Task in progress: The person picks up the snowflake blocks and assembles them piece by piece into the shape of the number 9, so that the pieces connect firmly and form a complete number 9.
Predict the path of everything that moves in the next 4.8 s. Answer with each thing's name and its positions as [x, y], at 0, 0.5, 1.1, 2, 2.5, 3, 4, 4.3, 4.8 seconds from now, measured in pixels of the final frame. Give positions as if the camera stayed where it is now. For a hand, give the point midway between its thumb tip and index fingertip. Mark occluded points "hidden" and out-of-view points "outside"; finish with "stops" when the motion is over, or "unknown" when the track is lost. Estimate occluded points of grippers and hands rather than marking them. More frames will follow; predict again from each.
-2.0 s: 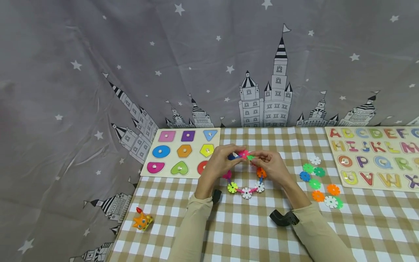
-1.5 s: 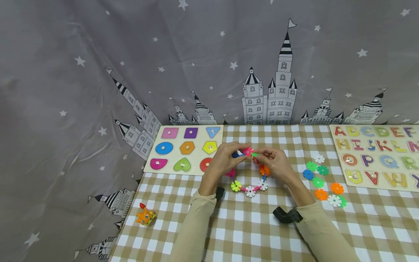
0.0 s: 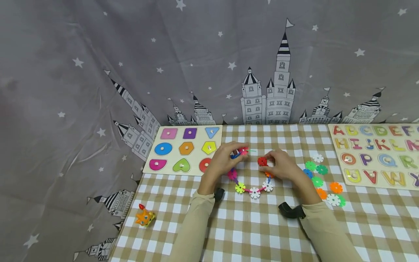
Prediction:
light green snowflake block: [252, 151] [252, 154] [250, 154] [249, 154] [251, 156] [252, 155] [256, 157] [257, 157] [261, 160]
left hand: [240, 150] [241, 155] [241, 155] [240, 154] [241, 156] [242, 155] [239, 157] [239, 158] [242, 159]
right hand: [253, 161] [252, 155] [251, 154] [250, 154] [246, 155] [247, 155] [254, 157] [254, 157] [269, 159]

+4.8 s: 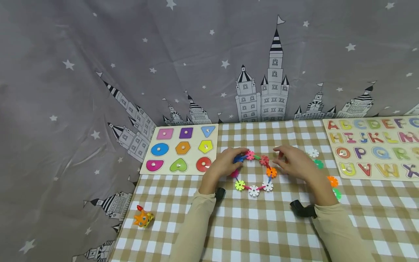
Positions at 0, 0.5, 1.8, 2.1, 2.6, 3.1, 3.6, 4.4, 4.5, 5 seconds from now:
blue snowflake block: [303, 168] [302, 168] [278, 159] [276, 159] [272, 160] stops
light green snowflake block: [306, 160] [306, 160] hidden hidden hidden hidden [307, 160] [282, 157] stops
left hand: [239, 157] [252, 158] [260, 159] [260, 159] [259, 160] [257, 160] [256, 160] [258, 159] stops
right hand: [265, 156] [289, 164] [271, 157] [269, 158] [266, 160] [276, 153] [297, 160] [276, 154] [274, 154] [271, 155]

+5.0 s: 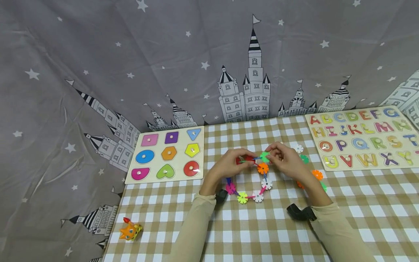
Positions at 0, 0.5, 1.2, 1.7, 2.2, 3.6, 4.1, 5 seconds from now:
white snowflake block: [299, 148] [299, 148] [300, 147] [295, 149] [290, 151] [276, 154] [274, 154] [272, 154]
left hand: [247, 160] [248, 161] [248, 159] [253, 159] [252, 158] [252, 158] [253, 159] [256, 156]
right hand: [258, 155] [255, 157] [287, 147] [287, 149] [282, 151] [268, 155] stops

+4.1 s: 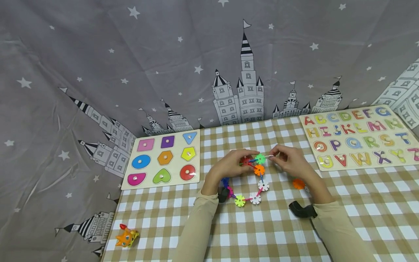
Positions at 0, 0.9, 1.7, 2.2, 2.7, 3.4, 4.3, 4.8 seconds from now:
light green snowflake block: hidden hidden hidden hidden [294, 170] [278, 156] stops
left hand: [248, 161] [251, 158] [255, 155] [255, 154] [258, 155] stops
right hand: [261, 158] [261, 158] [262, 157] [265, 153] [282, 172] [270, 153] stops

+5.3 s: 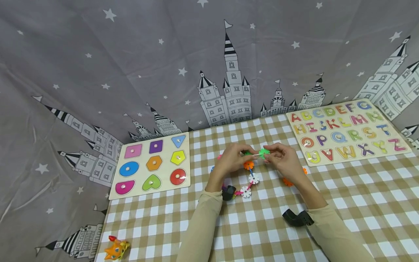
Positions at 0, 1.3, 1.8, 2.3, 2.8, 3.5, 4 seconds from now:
multicolored snowflake block assembly: [238, 174] [236, 173] [233, 168] [232, 167] stops
light green snowflake block: [248, 154] [252, 156] [253, 154] [256, 154] [259, 154] [256, 152] [255, 152]
dark green snowflake block: hidden [284, 158] [280, 155] [276, 156] [274, 155] [273, 155] [271, 155]
left hand: [249, 156] [227, 157] [237, 151] [259, 154] stops
right hand: [255, 152] [275, 159] [272, 155] [268, 157] stops

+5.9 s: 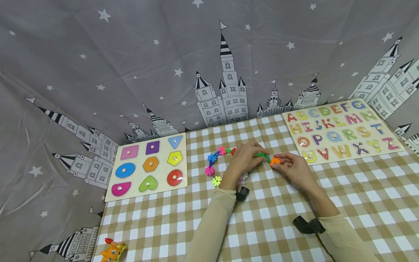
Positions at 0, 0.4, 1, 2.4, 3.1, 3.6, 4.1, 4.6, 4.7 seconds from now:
orange snowflake block: hidden hidden hidden hidden [295, 171] [294, 174] [285, 166] stops
left hand: [260, 156] [261, 156] [260, 156] [260, 156] [260, 157] [267, 161] stops
right hand: [265, 161] [265, 160] [264, 159] [265, 158] [284, 172] [283, 173] [277, 163] [274, 165] [274, 165]

